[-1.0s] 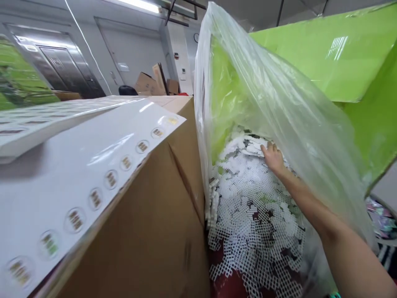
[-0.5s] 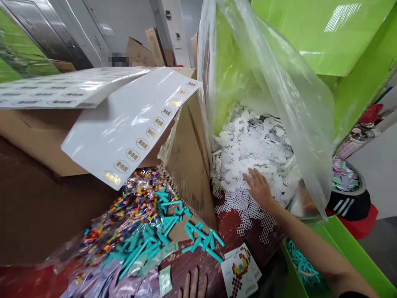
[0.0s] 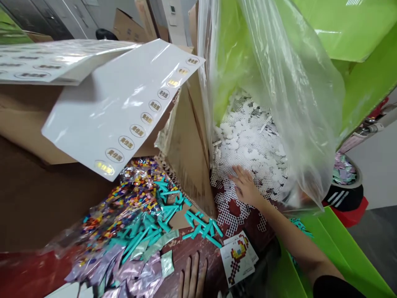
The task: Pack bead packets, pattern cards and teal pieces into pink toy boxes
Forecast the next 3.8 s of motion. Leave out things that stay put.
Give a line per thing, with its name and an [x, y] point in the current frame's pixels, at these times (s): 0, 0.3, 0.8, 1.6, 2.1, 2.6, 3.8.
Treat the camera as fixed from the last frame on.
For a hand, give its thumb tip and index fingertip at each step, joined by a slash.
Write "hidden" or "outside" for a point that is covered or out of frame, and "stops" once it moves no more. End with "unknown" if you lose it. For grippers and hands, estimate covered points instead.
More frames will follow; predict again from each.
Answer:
bunch of white plastic grid plates: [239, 178] [253, 192] stops
left hand: [206, 280]/[211, 258] [212, 288]/[209, 260] outside outside outside unknown
right hand: [237, 185]/[229, 174] [265, 209]/[261, 206] [271, 283]/[268, 267] outside outside unknown

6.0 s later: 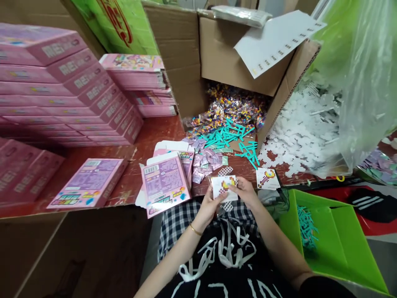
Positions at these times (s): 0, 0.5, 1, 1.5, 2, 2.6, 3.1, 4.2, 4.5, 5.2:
pink toy box: [165, 184] [165, 184] [165, 184] [167, 186] [198, 224] [198, 233] [194, 254] [140, 235] [83, 182] [84, 183]
white pattern card: [224, 187] [213, 184] [203, 198] [181, 179] [194, 181] hidden hidden hidden hidden hidden
teal plastic piece: hidden [242, 149] [210, 186] [184, 176] [202, 177] hidden hidden hidden hidden hidden
white plastic grid plate: [227, 204] [215, 204] [206, 222] hidden hidden hidden hidden hidden hidden hidden
left hand: [225, 192]/[220, 182] [214, 189]/[209, 179] [209, 204]/[204, 187] [155, 183]/[145, 180] [195, 212]/[186, 204] [187, 227]/[176, 208] [171, 224]/[163, 217] [97, 243]/[93, 225] [40, 169]/[42, 172] [115, 184]/[74, 169]
right hand: [234, 183]/[235, 177] [240, 153]/[236, 149] [212, 190]/[209, 174] [182, 173]/[186, 170] [193, 184]/[191, 168] [201, 204]/[202, 197] [195, 215]/[200, 197] [183, 188]/[183, 175] [168, 169]/[169, 165] [171, 165]/[175, 154]

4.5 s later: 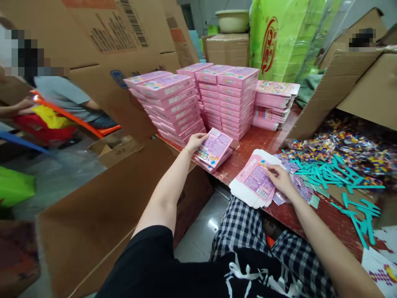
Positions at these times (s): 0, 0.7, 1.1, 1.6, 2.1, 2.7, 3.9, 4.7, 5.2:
pink toy box: [257, 179] [259, 178] [292, 219] [290, 253] [298, 260] [320, 231] [285, 213] [264, 176] [264, 176]
packet of colorful beads: hidden hidden hidden hidden hidden hidden hidden [304, 214] [310, 245]
white pattern card: [381, 273] [381, 273] [381, 273] [381, 273] [381, 273] [381, 273] [381, 273] [381, 273] [396, 265]
left hand: [211, 135]/[207, 136] [230, 161]/[218, 141] [285, 225]/[282, 213] [297, 217]/[288, 218] [302, 216]/[297, 217] [296, 212]/[283, 190] [298, 207]/[284, 175] [311, 207]/[306, 207] [321, 242]/[313, 231]
right hand: [266, 171]/[265, 168] [263, 167]/[269, 160] [299, 199]/[304, 189] [318, 227]/[307, 222] [324, 226]/[315, 223] [368, 270]/[351, 254] [312, 189]/[306, 185] [344, 248]/[341, 238] outside

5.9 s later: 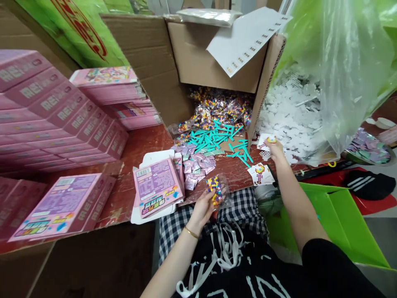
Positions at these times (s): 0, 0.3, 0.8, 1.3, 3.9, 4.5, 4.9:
pink toy box: [158, 187] [158, 187] [158, 187] [158, 187] [210, 232] [116, 205] [53, 209]
white pattern card: [266, 143] [222, 185] [209, 185] [189, 191] hidden hidden hidden
teal plastic piece: hidden hidden [236, 145] [202, 177] hidden hidden hidden
white plastic grid plate: [265, 154] [228, 200] [219, 198] [200, 206] hidden hidden hidden
left hand: [216, 189]/[217, 185] [221, 187]/[218, 183] [212, 187]/[209, 182] [193, 195]/[185, 182] unknown
right hand: [262, 143]/[266, 141] [230, 177]/[230, 172] [231, 152]/[229, 146] [194, 181]/[195, 169] [210, 210]/[205, 203] [197, 190]/[197, 180] [170, 178]/[170, 177]

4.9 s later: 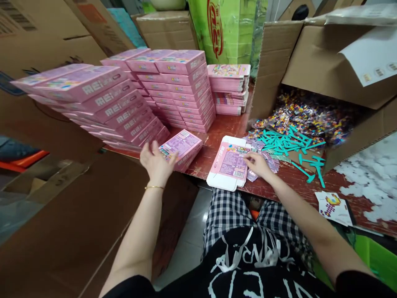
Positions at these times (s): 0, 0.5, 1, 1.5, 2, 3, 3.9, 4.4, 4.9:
pink toy box: [230, 163] [234, 161] [271, 209] [272, 216] [273, 218] [283, 217] [233, 170] [231, 161] [233, 167]
left hand: [178, 151]/[159, 144] [233, 174]/[218, 157] [264, 208]/[261, 203] [273, 186]/[267, 183] [270, 185]/[266, 182] [271, 227]/[271, 197] [239, 164]/[227, 158] [245, 171]/[238, 156] [285, 195]/[279, 189]
right hand: [243, 159]/[242, 158] [230, 151]/[234, 147] [290, 188]/[295, 177] [289, 193]/[288, 190] [286, 190]/[284, 188] [284, 183]/[272, 183] [297, 139]/[296, 133] [276, 126]/[274, 121] [306, 186]/[314, 184]

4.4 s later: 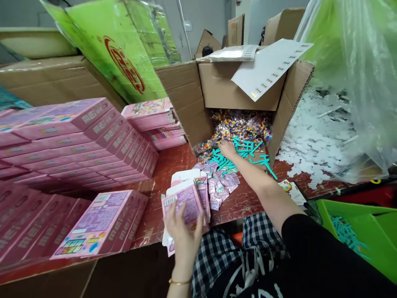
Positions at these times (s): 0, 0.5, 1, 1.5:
white pattern card: [290, 191] [290, 191] [287, 187] [304, 134]
left hand: [202, 212]/[186, 200] [249, 214]/[245, 208] [253, 225]/[249, 217] [249, 216]/[240, 208]
right hand: [222, 144]/[219, 140] [266, 189]/[272, 183] [288, 182]/[295, 184] [301, 126]/[309, 128]

